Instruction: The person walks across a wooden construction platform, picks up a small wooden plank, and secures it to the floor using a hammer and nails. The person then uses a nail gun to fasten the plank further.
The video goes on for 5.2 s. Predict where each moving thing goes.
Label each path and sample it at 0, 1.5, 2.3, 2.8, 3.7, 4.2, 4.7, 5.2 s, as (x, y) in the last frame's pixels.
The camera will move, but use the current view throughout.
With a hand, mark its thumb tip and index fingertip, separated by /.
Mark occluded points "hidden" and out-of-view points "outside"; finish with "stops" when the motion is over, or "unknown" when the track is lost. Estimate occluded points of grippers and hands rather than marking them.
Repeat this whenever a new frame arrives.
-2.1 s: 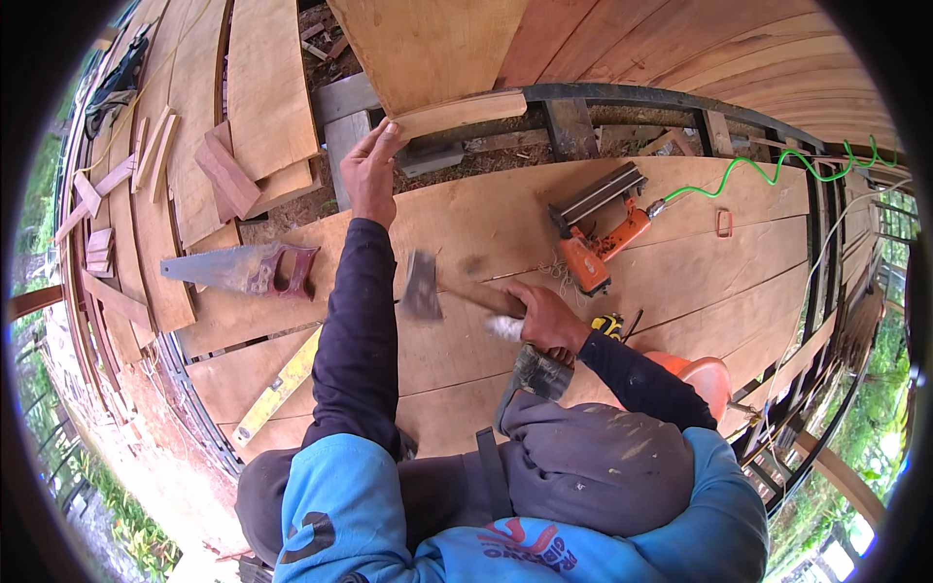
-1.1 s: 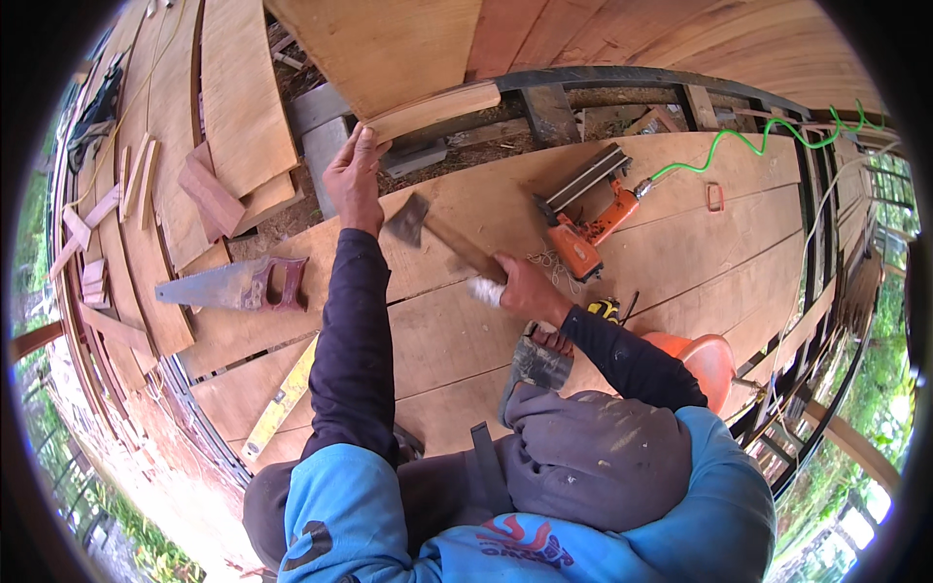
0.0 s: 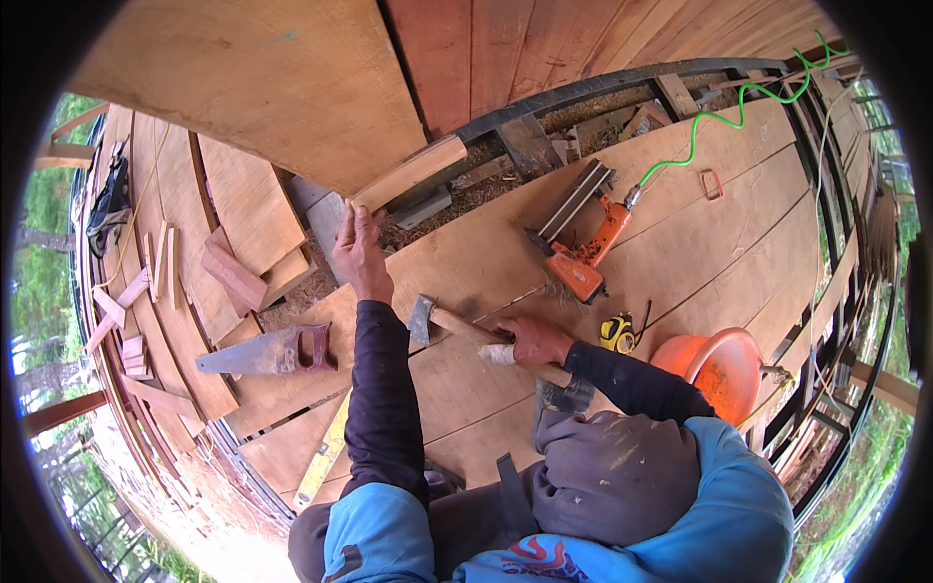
left hand: (357, 209)/(351, 198) (368, 206)/(356, 195) (374, 213)/(359, 208) (396, 221)/(400, 218) (431, 234)/(425, 232) (424, 235)/(419, 232) (414, 239)/(408, 237) (421, 247)/(416, 243)
right hand: (488, 357)/(496, 334) (495, 335)/(500, 333) (498, 341)/(505, 332) (736, 336)/(728, 333) (665, 374)/(665, 373) (671, 377)/(666, 384) (693, 366)/(691, 365) (686, 367)/(669, 378)

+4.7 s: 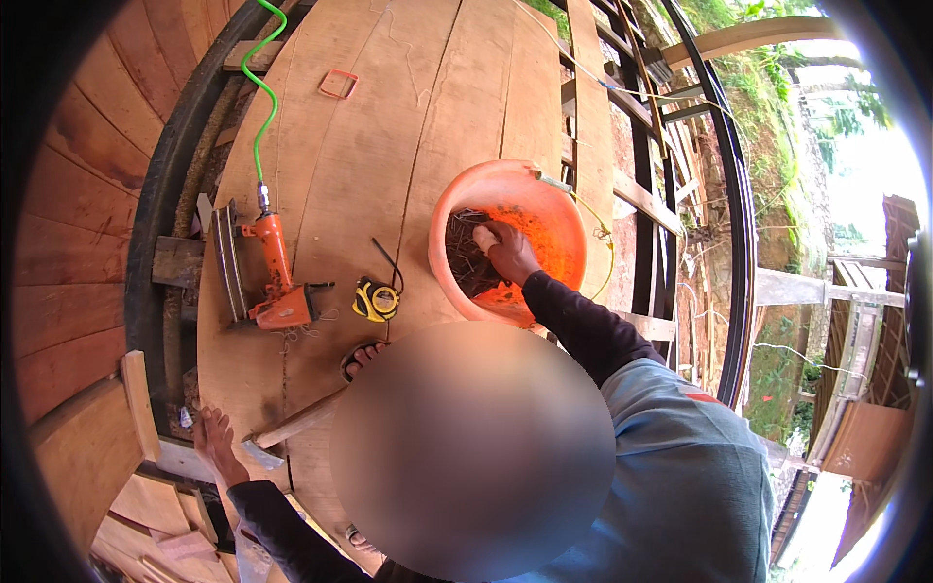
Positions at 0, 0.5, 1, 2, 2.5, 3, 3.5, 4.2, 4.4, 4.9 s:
left hand: (203, 412)/(205, 407) (210, 412)/(212, 405) (210, 411)/(212, 405) (210, 411)/(212, 405) (217, 404)/(220, 399) (218, 403)/(222, 398) (217, 399)/(219, 395) (185, 426)/(186, 427) (176, 438)/(184, 441) (158, 434)/(175, 425)
right hand: (481, 232)/(484, 229) (472, 243)/(478, 259) (477, 236)/(482, 229) (467, 237)/(473, 223) (474, 264)/(484, 246) (490, 251)/(498, 256) (507, 230)/(506, 244) (448, 218)/(427, 205) (334, 320)/(328, 308) (323, 391)/(308, 370)

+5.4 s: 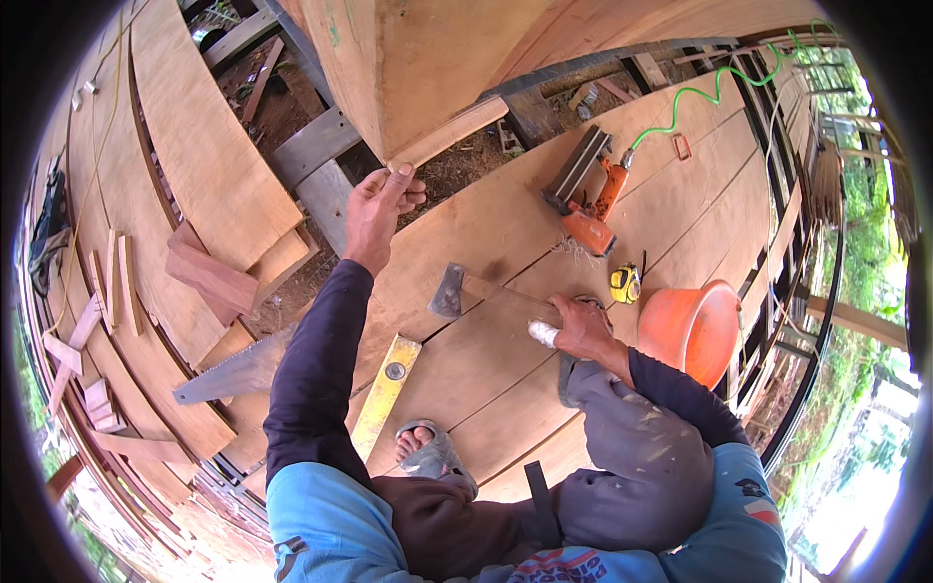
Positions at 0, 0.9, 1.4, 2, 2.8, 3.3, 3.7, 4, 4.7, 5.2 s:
wooden-handled hatchet: (493, 294) (572, 317) (574, 396) (550, 385) (529, 142) (509, 136) (502, 130) (501, 135) (533, 237) (548, 307)
left hand: (405, 165)/(411, 178) (402, 140)/(405, 150) (388, 135)/(392, 144) (380, 132)/(378, 147) (383, 136)/(385, 141) (392, 140)/(395, 147) (389, 141)/(392, 148) (388, 140)/(391, 147) (381, 139)/(381, 144) (410, 189)/(400, 179)
right hand: (536, 331)/(553, 304) (577, 381)/(585, 368) (557, 437)/(555, 433) (542, 430)/(538, 431) (518, 211)/(548, 159) (495, 201)/(530, 151) (482, 203)/(522, 151) (480, 207)/(519, 154) (503, 295)/(544, 250) (536, 355)/(559, 317)

